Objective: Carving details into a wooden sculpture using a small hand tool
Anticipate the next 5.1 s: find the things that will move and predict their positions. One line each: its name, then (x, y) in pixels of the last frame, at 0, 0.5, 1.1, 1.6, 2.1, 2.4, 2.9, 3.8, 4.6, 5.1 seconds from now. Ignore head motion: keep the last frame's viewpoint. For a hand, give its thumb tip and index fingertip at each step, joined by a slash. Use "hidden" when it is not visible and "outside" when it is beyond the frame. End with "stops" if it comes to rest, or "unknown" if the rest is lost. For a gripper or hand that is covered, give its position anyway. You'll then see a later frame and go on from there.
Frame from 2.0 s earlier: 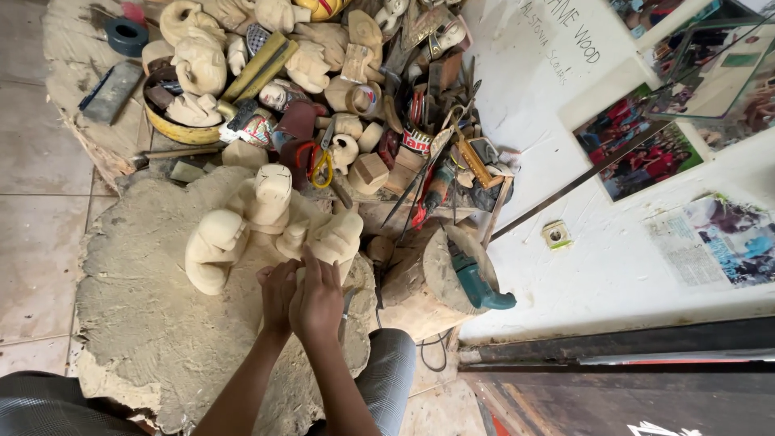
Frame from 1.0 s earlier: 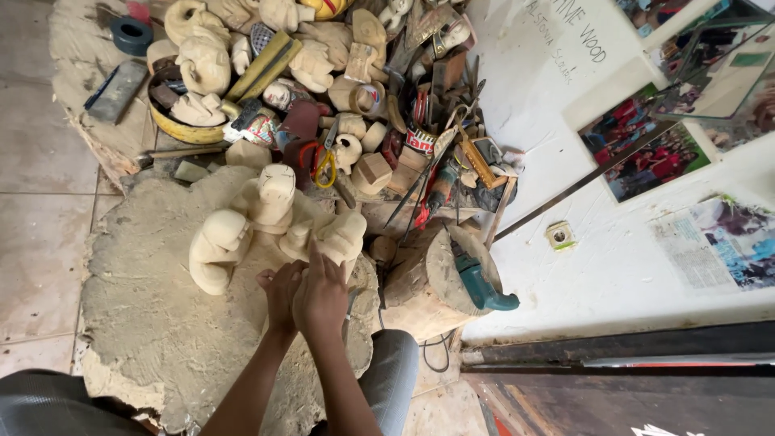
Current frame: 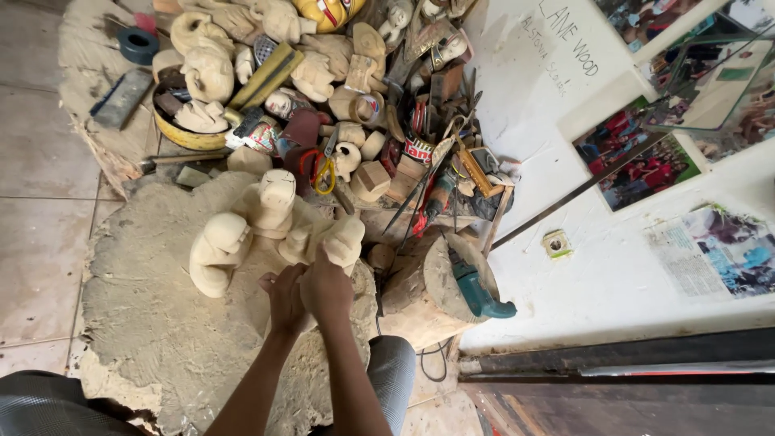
folded brown sandpaper: hidden hidden hidden hidden (337, 285) (327, 300) (326, 307) (336, 303) (318, 271) (319, 260)
left hand: (298, 276)/(312, 279) (300, 272)/(310, 272) (295, 278)/(306, 281) (300, 274)/(311, 276) (293, 273)/(308, 272) (295, 273)/(303, 268) (299, 240)/(298, 250) (314, 299)/(285, 272) (285, 260)/(308, 263) (289, 263)/(303, 261)
right hand: (302, 271)/(311, 246) (317, 288)/(318, 255) (301, 275)/(316, 238) (306, 276)/(328, 245) (344, 265)/(343, 241) (343, 284)/(339, 265) (332, 292)/(329, 281) (342, 290)/(340, 286) (321, 272)/(318, 260) (323, 273)/(319, 254)

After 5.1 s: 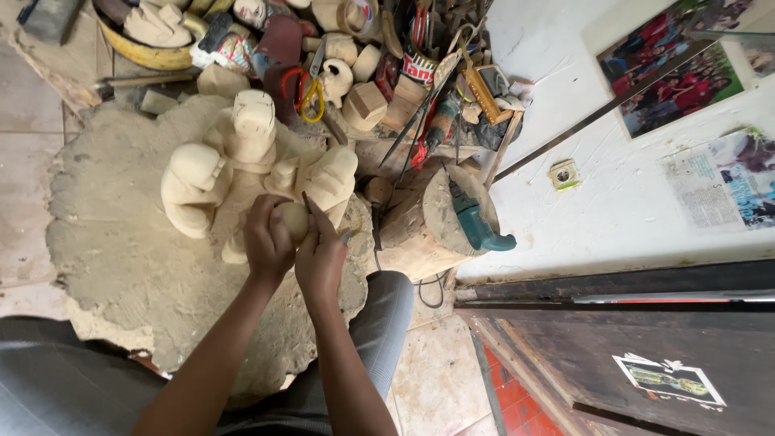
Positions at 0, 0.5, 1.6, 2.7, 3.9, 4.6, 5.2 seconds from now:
folded brown sandpaper: (308, 206) hidden hidden (294, 226) hidden (312, 225) (303, 224)
left hand: (274, 208)/(291, 205) (273, 214)/(291, 207) (271, 222)/(290, 205) (274, 218)/(290, 209) (269, 224)/(290, 209) stops
right hand: (313, 220)/(307, 199) (314, 241)/(308, 216) (304, 220)/(303, 195) (297, 251)/(297, 218) (309, 225)/(303, 200) (315, 250)/(311, 219) (313, 240)/(308, 215)

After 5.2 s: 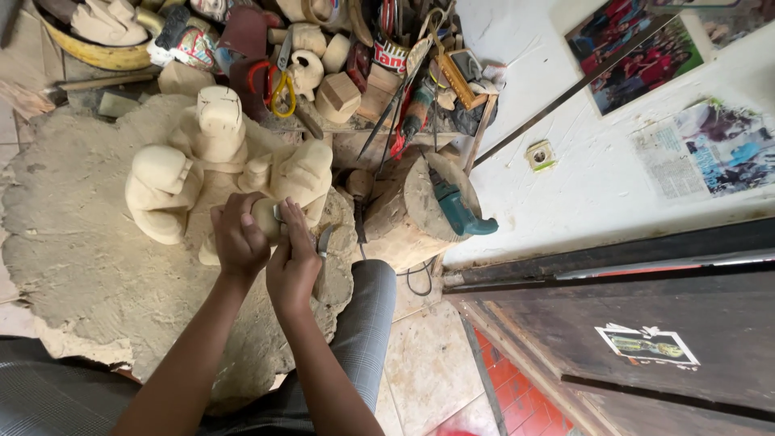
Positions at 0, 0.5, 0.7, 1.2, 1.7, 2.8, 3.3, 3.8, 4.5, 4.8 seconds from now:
folded brown sandpaper: (279, 216) (274, 206) (273, 202) (269, 193) (275, 193) (283, 211) (307, 243) (311, 247) (302, 236) (298, 237)
left hand: (243, 217)/(267, 198) (247, 215)/(266, 198) (246, 217)/(268, 199) (245, 220)/(266, 202) (246, 218)/(267, 199) (243, 219)/(267, 199) (291, 225)/(285, 206) (289, 200)/(293, 196) (245, 200)/(257, 196) (256, 207)/(273, 193)
right hand: (290, 232)/(282, 206) (281, 205)/(276, 181) (281, 202)/(275, 180) (275, 198)/(270, 183) (278, 198)/(276, 188) (287, 231)/(284, 202) (320, 233)/(310, 225) (320, 232)/(308, 226) (309, 235)/(303, 215) (300, 233)/(294, 218)

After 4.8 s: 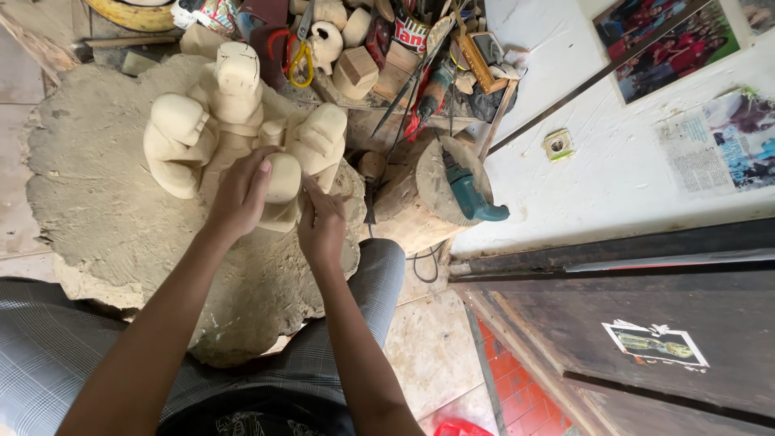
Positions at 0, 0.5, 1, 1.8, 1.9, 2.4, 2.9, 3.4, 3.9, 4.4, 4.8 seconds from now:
folded brown sandpaper: (305, 197) (292, 187) (278, 175) (307, 201) (290, 189) (314, 184) (303, 216) (306, 221) (314, 209) (294, 192) (275, 175)
left hand: (264, 160)/(283, 150) (240, 168)/(266, 158) (240, 167)/(265, 161) (241, 165)/(267, 163) (241, 163)/(268, 163) (245, 159)/(267, 166) (241, 141)/(263, 151) (273, 185)/(273, 161) (271, 171)/(280, 158) (242, 166)/(266, 160) (239, 169)/(270, 162)
right hand: (307, 194)/(302, 178) (318, 182)/(308, 161) (303, 179)/(278, 172) (327, 199)/(310, 172) (311, 202)/(294, 181) (318, 187)/(314, 172) (304, 217)/(307, 208) (309, 215)/(311, 201) (313, 207)/(320, 187) (257, 187)/(270, 147) (259, 175)/(261, 160)

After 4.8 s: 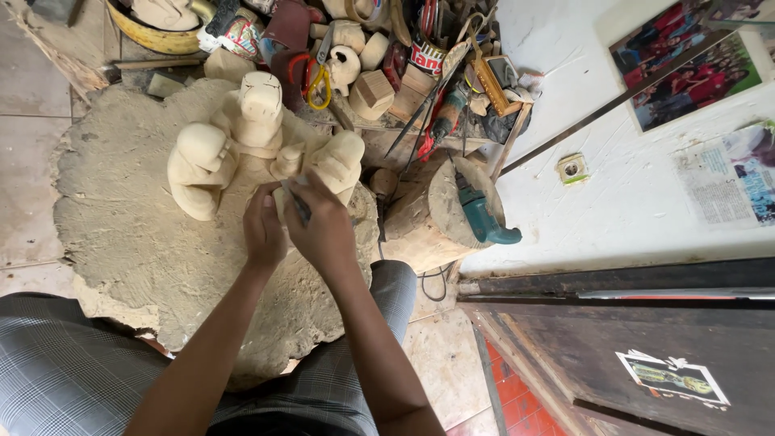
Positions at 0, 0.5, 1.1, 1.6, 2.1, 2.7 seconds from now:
right hand: (283, 201)/(285, 185) (277, 184)/(286, 178) (279, 184)/(287, 166) (287, 180)/(294, 196) (297, 192)/(297, 163) (306, 192)/(301, 166)

